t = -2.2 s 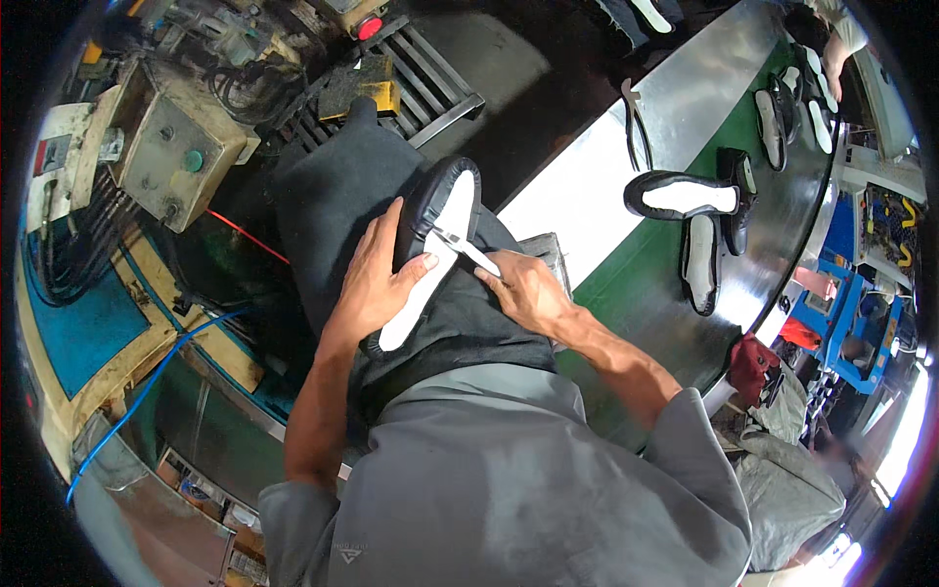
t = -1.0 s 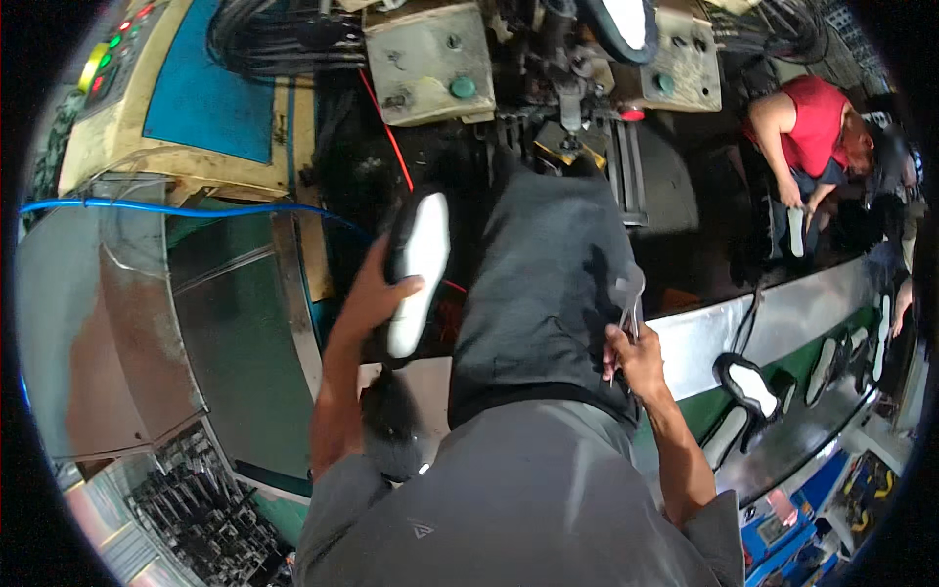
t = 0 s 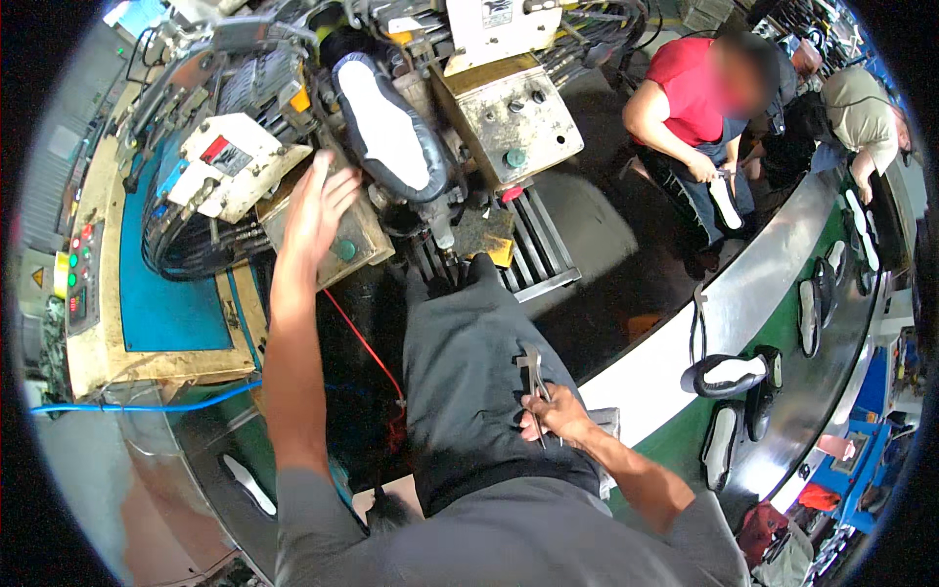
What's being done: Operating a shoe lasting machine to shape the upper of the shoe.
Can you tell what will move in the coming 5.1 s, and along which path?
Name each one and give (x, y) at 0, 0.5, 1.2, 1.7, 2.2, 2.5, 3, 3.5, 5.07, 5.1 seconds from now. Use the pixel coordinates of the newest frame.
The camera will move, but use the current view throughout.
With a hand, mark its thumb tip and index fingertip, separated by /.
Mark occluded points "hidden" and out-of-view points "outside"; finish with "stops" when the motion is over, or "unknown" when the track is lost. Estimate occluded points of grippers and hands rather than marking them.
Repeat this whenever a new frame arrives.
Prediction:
metal lasting pliers: (537, 389) (555, 386) (516, 419) (526, 398) (496, 414) (560, 368) (518, 371) (612, 332) hidden hidden
black shoe with white insole: (386, 128) (428, 235) (488, 363) (495, 364) (492, 358) (470, 370) (437, 385) (265, 461) hidden hidden
black shoe with white insole: (726, 374) (726, 374) (726, 374) (726, 374) (726, 374) (726, 374) (726, 374) (726, 374) (676, 378) (663, 376)
left hand: (317, 156)/(338, 157) (411, 230)/(412, 204) (497, 432)/(464, 379) (483, 405)/(471, 373) (504, 428)/(474, 379) (484, 423)/(468, 375) (443, 436)/(453, 393) (298, 472)/(263, 467) (528, 345)/(530, 305) (550, 339)/(552, 296)
right hand: (524, 398)/(528, 408) (554, 411)/(552, 415) (523, 439)/(537, 448) (550, 404)/(550, 393) (513, 429)/(527, 422) (544, 406)/(555, 391) (530, 400)/(532, 387) (588, 364)/(591, 370) (658, 401)/(668, 390) (644, 404)/(657, 390)

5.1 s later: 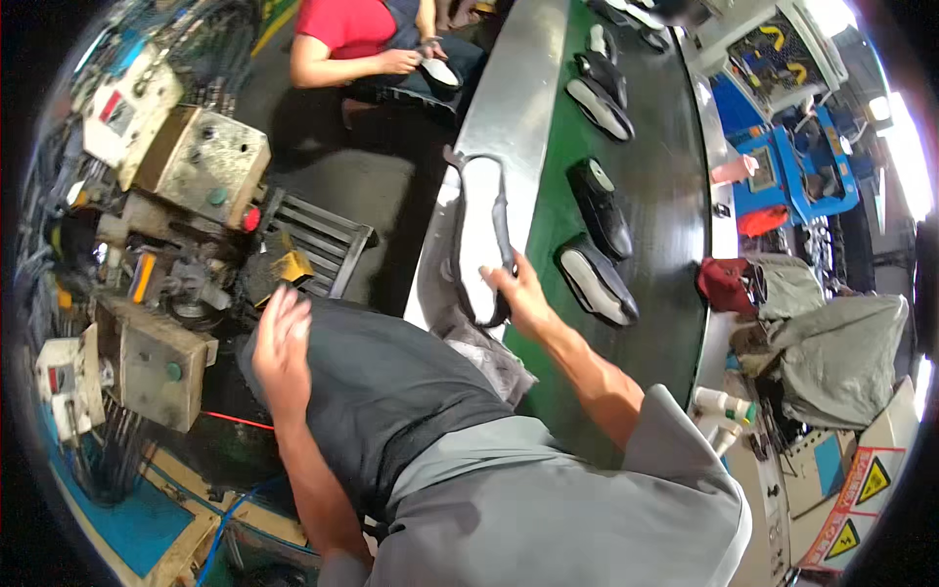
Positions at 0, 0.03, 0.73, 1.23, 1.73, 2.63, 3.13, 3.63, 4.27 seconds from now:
black shoe with white insole: (481, 239) (463, 249) (337, 406) (311, 365) (320, 356) (125, 253) (75, 261) (77, 265) (67, 264)
left hand: (296, 326)/(280, 294) (303, 307)/(285, 273) (285, 360)/(281, 343) (279, 324)/(280, 312) (274, 335)/(271, 327) (269, 293)/(266, 293) (259, 348)/(253, 343) (261, 345)/(255, 340) (258, 360)/(251, 352)
right hand: (482, 272)/(496, 254) (467, 286)/(485, 262) (311, 387)/(301, 335) (379, 421)/(329, 382) (389, 392)/(352, 383) (232, 317)/(183, 295) (138, 284)/(107, 264) (132, 289)/(102, 267) (120, 288)/(85, 271)

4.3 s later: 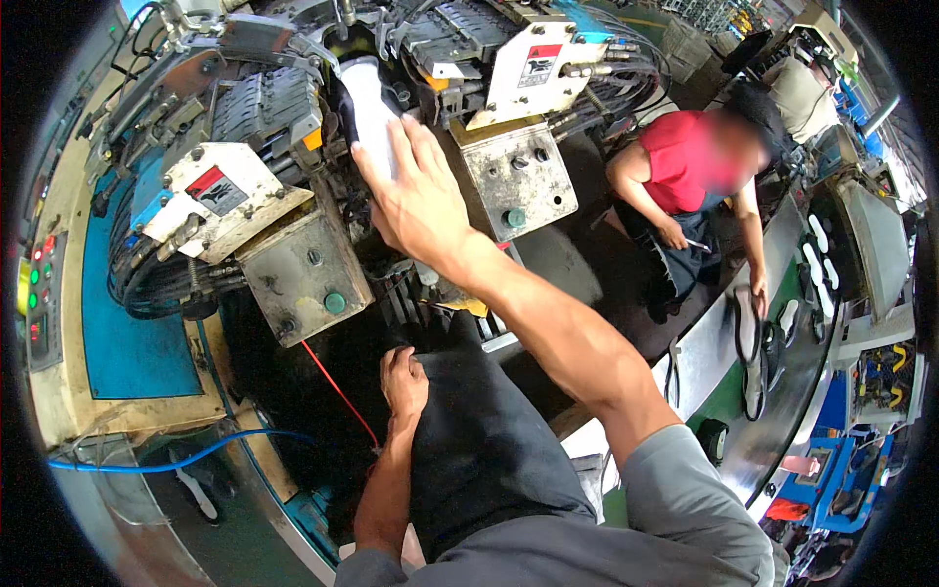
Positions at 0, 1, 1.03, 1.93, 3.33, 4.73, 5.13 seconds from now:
black shoe with white insole: (373, 125) (409, 112) stops
black shoe with white insole: (670, 505) (670, 505) (670, 505) (646, 469) (554, 488) (548, 462) (541, 457)
left hand: (411, 360)/(409, 349) (393, 337)/(394, 327) (386, 338)/(387, 328) (600, 412)/(597, 370) (498, 429)/(501, 396) (508, 471)/(502, 433) (478, 379)/(479, 368)
right hand: (379, 203)/(360, 144) (450, 304)/(451, 267) (485, 350)/(487, 316) (624, 472)/(639, 452) (518, 455)/(518, 384) (536, 509)/(521, 476) (541, 503)/(523, 483)

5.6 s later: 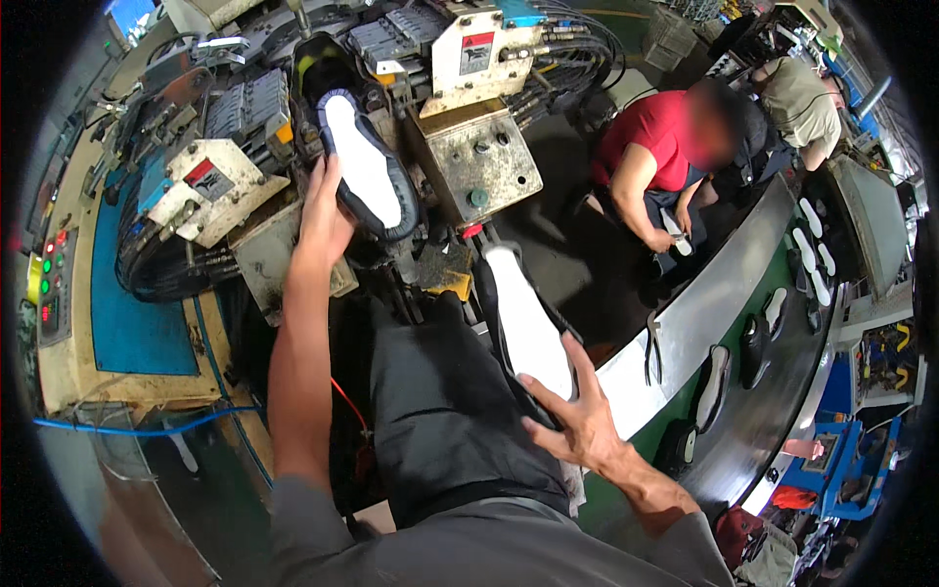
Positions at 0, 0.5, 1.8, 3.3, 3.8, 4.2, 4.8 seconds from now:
black shoe with white insole: (365, 164) (292, 330) (371, 418) (374, 346) (354, 444) (223, 472) (183, 456)
black shoe with white insole: (525, 326) (357, 138) (327, 158) hidden hidden hidden hidden
black shoe with white insole: (676, 448) (676, 448) (676, 448) (676, 448) (667, 459) (660, 468) (649, 481)
left hand: (326, 164)/(334, 162) (288, 367)/(320, 327) (369, 439)/(368, 405) (351, 354)/(364, 333) (349, 461)/(328, 439) (234, 487)/(214, 484) (401, 370)/(400, 350)
right hand: (525, 424)/(515, 379) (380, 226)/(361, 175) (367, 226)/(356, 167) (398, 307)/(403, 281) (364, 443)/(375, 444) (452, 434)/(444, 419) (639, 500)/(662, 493)

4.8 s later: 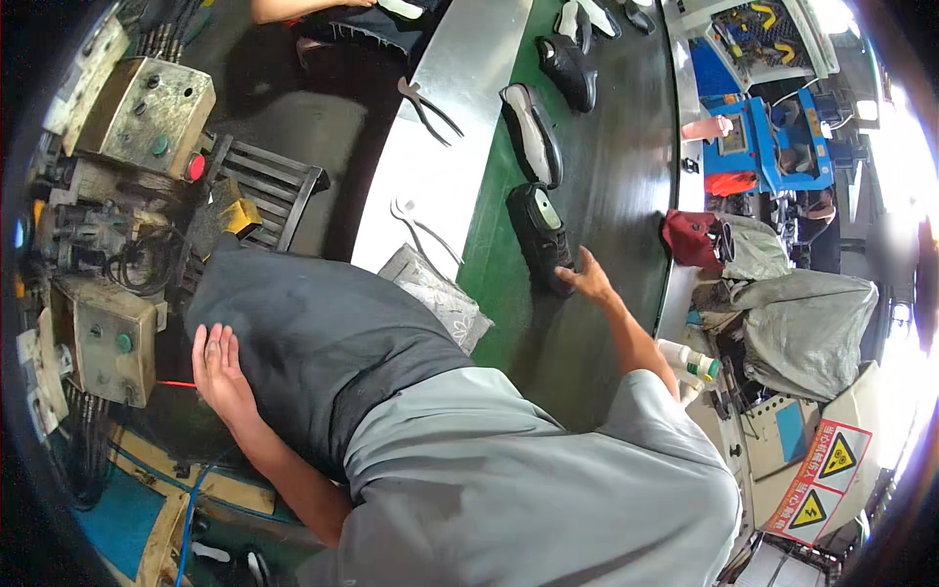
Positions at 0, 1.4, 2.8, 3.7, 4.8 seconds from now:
black shoe with white insole: (543, 238) (212, 414) (177, 387) (224, 356) (54, 273)
left hand: (208, 347)/(202, 330) (219, 332)/(211, 308) (219, 318)/(208, 297) (290, 355)/(274, 328) (40, 254)/(49, 244)
right hand: (550, 263)/(572, 240) (306, 329)/(287, 312) (238, 335)/(215, 284) (328, 363)/(289, 310) (209, 303)/(157, 274)

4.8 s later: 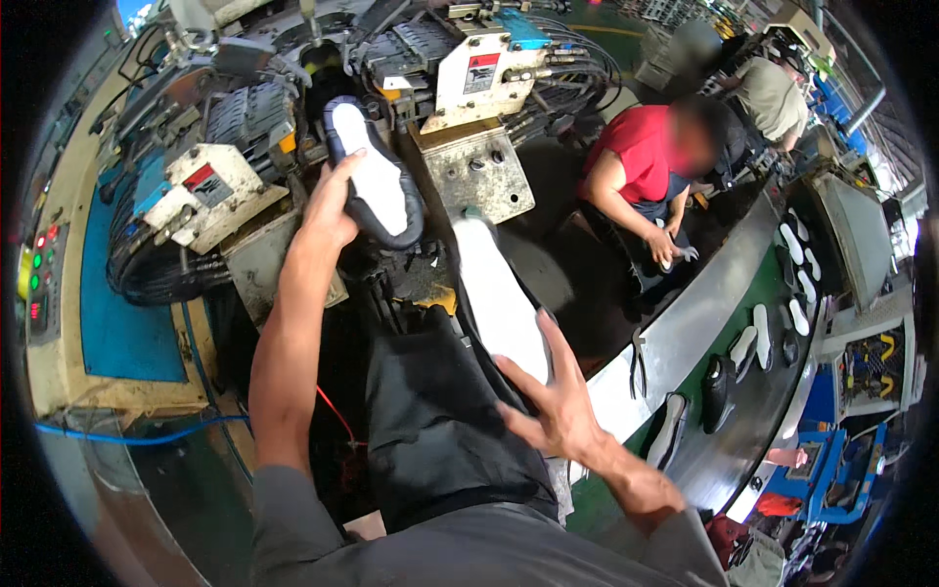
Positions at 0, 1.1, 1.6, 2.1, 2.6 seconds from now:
black shoe with white insole: (373, 173) (354, 433) (389, 407) (400, 374) (370, 358)
black shoe with white insole: (502, 311) (361, 158) (345, 113) (330, 81) hidden
left hand: (351, 153)/(358, 156) (319, 437)/(369, 422) (356, 406)/(382, 397) (363, 374)/(390, 366) (345, 360)/(370, 344)
right hand: (503, 407)/(495, 359) (375, 236)/(354, 183) (345, 185)/(330, 133) (326, 144)/(317, 104) (403, 328)/(409, 299)

